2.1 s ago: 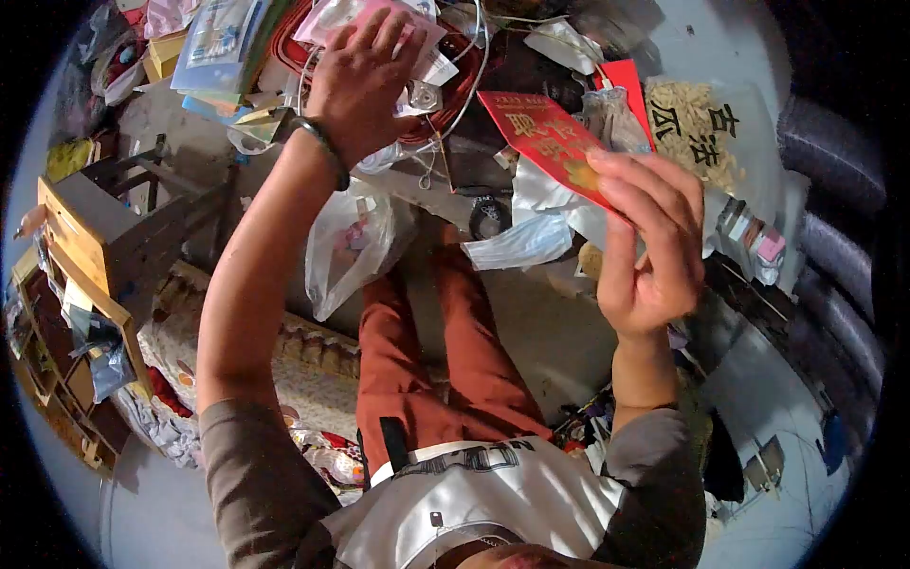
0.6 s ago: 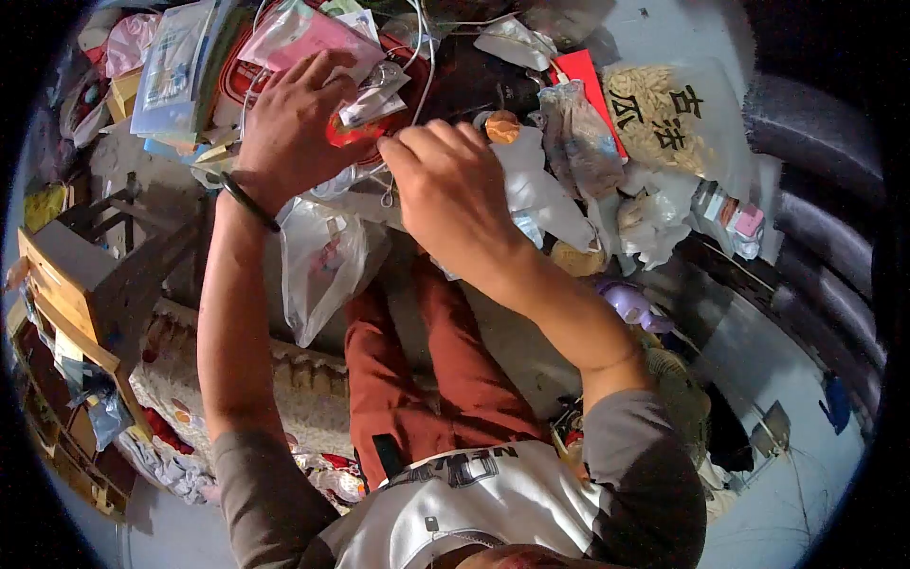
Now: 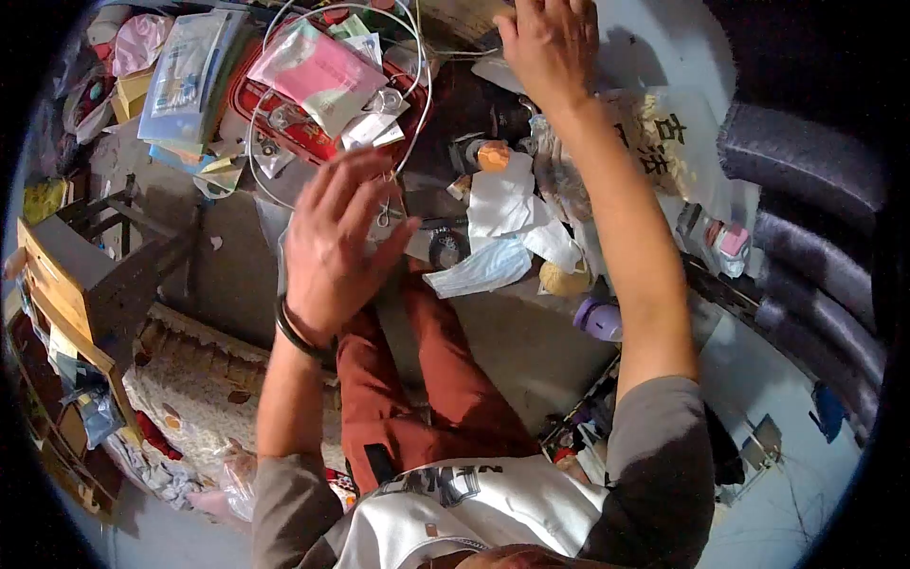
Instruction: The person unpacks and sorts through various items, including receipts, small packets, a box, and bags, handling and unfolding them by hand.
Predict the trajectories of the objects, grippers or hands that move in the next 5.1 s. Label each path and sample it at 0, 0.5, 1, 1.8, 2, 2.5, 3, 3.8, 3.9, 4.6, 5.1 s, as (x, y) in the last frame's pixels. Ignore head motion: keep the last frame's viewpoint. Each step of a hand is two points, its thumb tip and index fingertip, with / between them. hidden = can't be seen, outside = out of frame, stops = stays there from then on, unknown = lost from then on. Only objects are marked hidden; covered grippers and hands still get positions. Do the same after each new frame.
black cardboard box: (466, 23) (581, 140) (472, 524) outside outside outside outside outside outside outside (262, 555)
stack of black and gold sachets: hidden hidden hidden hidden hidden hidden hidden hidden hidden (434, 550) outside
left hand: (404, 220)/(397, 186) (430, 331)/(414, 293) (380, 444)/(418, 432) (282, 564)/(289, 540) outside/(293, 547) (271, 544)/(311, 527) (323, 521)/(378, 496) outside outside outside outside/(228, 555)
right hand: (507, 10)/outside (647, 214)/(686, 184) (580, 557)/outside outside outside outside outside outside/(404, 554) (424, 553)/(390, 525) (479, 556)/(474, 539) outside

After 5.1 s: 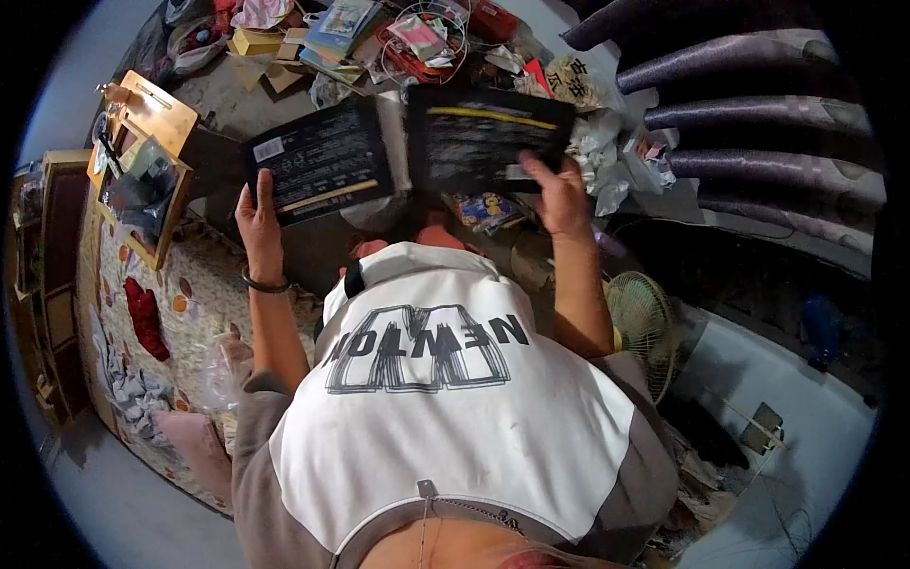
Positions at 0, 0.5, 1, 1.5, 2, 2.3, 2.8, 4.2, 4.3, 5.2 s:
black cardboard box: (320, 159) (274, 215) (309, 227) (371, 196) (347, 191) (342, 187) (324, 204) (347, 221) (345, 199) (366, 172)
stack of black and gold sachets: (489, 141) (501, 167) (491, 175) (482, 179) (460, 187) (462, 183) (483, 162) (474, 165) (501, 162) (678, 192)
left hand: (263, 181)/(274, 179) (280, 211)/(305, 191) (312, 207)/(338, 194) (319, 176)/(351, 182) (309, 183)/(343, 190) (310, 182)/(344, 189) (315, 187)/(347, 189) (385, 197)/(402, 188) (377, 191)/(390, 181) (399, 183)/(412, 184)
right hand: (523, 158)/(518, 141) (519, 219)/(507, 200) (517, 217)/(516, 189) (524, 201)/(522, 177) (507, 190)/(498, 174) (511, 186)/(499, 173) (512, 177)/(519, 166) (497, 176)/(491, 177) (524, 170)/(519, 165) (691, 202)/(692, 207)

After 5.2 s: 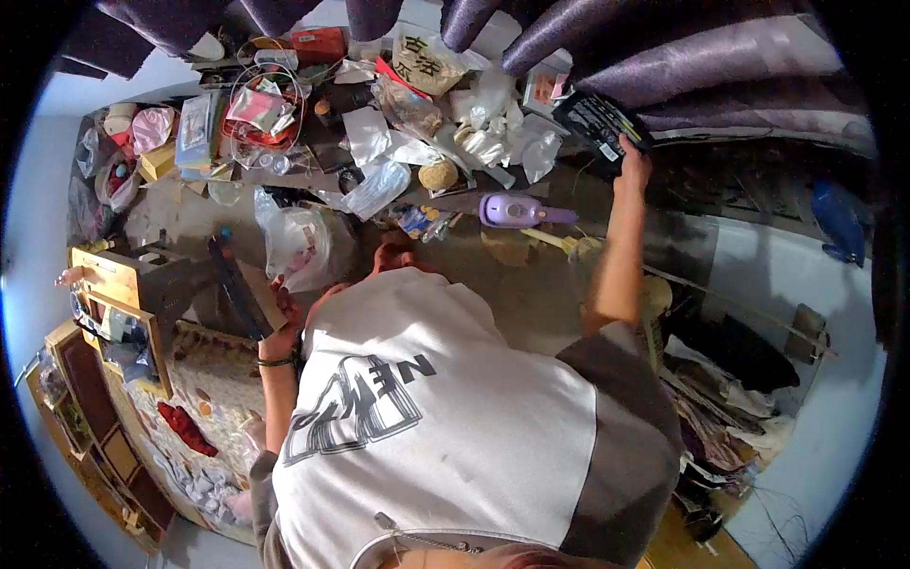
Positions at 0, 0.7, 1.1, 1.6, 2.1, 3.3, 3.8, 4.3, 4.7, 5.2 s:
black cardboard box: (246, 289) (261, 268) (295, 267) (337, 282) (305, 255) (279, 281) (296, 252) stops
stack of black and gold sachets: (601, 128) (498, 158) (468, 133) stops
clear plastic trash bag: (307, 248) (307, 248) (307, 248) (307, 248) (287, 238) (243, 281) (298, 241) (297, 238) (292, 236) (288, 235)
thin brown stick: hidden hidden hidden hidden (316, 158) (316, 158) (316, 158) (315, 152) (308, 265) hidden
left hand: (269, 291)/(283, 282) (277, 294)/(281, 287) (264, 305)/(289, 295) (292, 297)/(302, 305) (275, 266)/(271, 268) (197, 320)/(206, 311) (255, 258)/(263, 258) (262, 256)/(266, 258) (262, 256)/(266, 259) (254, 256)/(258, 260)
right hand: (622, 135)/(629, 138) (522, 156)/(516, 152) (495, 130)/(510, 127) (338, 274)/(344, 266) (299, 250)/(312, 247) (281, 285)/(280, 272) (296, 179)/(301, 178) (310, 162)/(319, 161) (299, 251)/(304, 251) (321, 230)/(323, 232)

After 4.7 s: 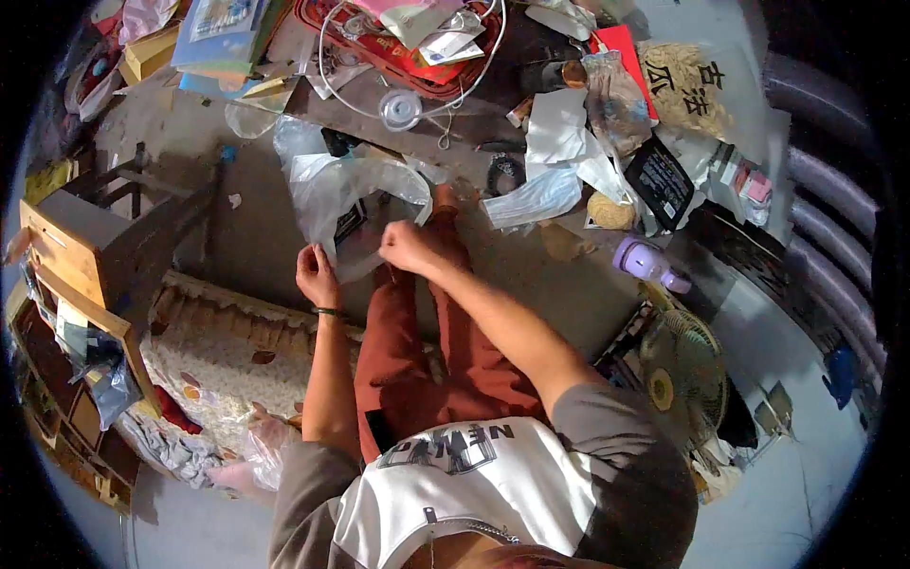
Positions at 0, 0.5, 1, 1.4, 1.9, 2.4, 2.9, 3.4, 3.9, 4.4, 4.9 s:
beige USB cable: hidden hidden hidden hidden outside outside outside outside (642, 22) (361, 93) outside
left hand: (316, 244)/(318, 246) (306, 249)/(309, 252) (307, 246)/(293, 244) (327, 213)/(322, 203) (416, 232)/(421, 230) (415, 234)/(420, 233) (400, 247)/(406, 245) (393, 253)/(400, 252) (541, 249)/(543, 216) (515, 97)/(483, 68) outside
right hand: (382, 248)/(388, 249) (424, 225)/(424, 225) (462, 93)/(472, 74) (558, 112)/(568, 94) (585, 32)/(594, 26) (483, 5)/outside (504, 21)/outside outside (763, 2)/(766, 36) (518, 166)/(507, 117) (444, 35)/(454, 16)

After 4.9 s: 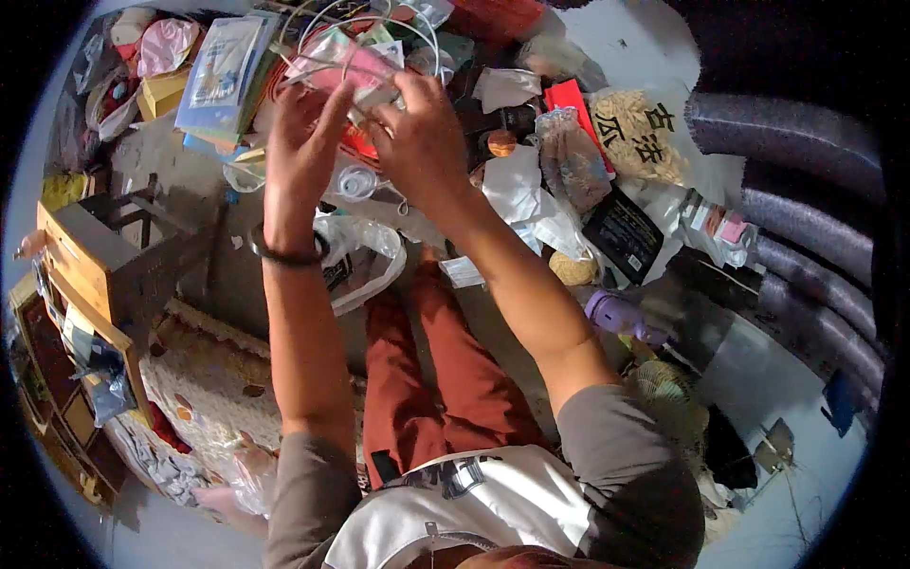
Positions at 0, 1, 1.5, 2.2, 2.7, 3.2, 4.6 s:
beige USB cable: (338, 50) (346, 77) stops
crumpled white tissue: (506, 88) (490, 74) (494, 77) (500, 80) (470, 117) (524, 98) (783, 440)
thin white cord: hidden hidden hidden hidden hidden (474, 69) (607, 114)
left hand: (344, 85)/(340, 78) (367, 250)/(368, 241) (385, 268)/(390, 263) (397, 265)/(403, 265) (396, 277)/(401, 277) (380, 288)/(386, 286) (342, 308)/(344, 303)
right hand: (370, 125)/(380, 105) (503, 81)/(510, 69) (461, 55)/(464, 48) (514, 53)/(517, 49) (475, 95)/(471, 69) (526, 62)/(528, 57) (855, 195)/(878, 241)

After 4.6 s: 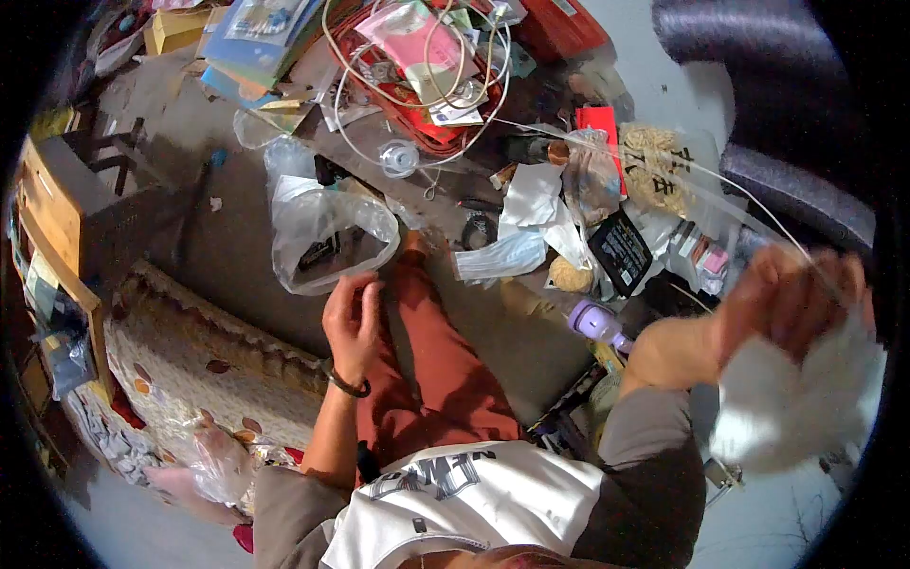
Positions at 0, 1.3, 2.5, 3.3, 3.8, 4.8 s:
crumpled white tissue: (789, 398) (556, 366) (383, 264) (354, 225) stops
thin white cord: (697, 168) (433, 377) (324, 259) hidden hidden hidden
clear snack bag with blue print: (591, 174) (591, 174) (591, 174) (591, 174) (585, 174) (640, 223)
left hand: (374, 287)/(376, 282) (479, 457)/(455, 442) (344, 339)/(314, 300) (355, 327)/(353, 315) (416, 315)/(415, 309) (523, 289)/(521, 272)
right hand: (838, 258)/(848, 285) (521, 361)/(526, 341) (342, 260)/(338, 259) (392, 279)/(402, 286) (607, 142)/(619, 134) (645, 242)/(653, 228)

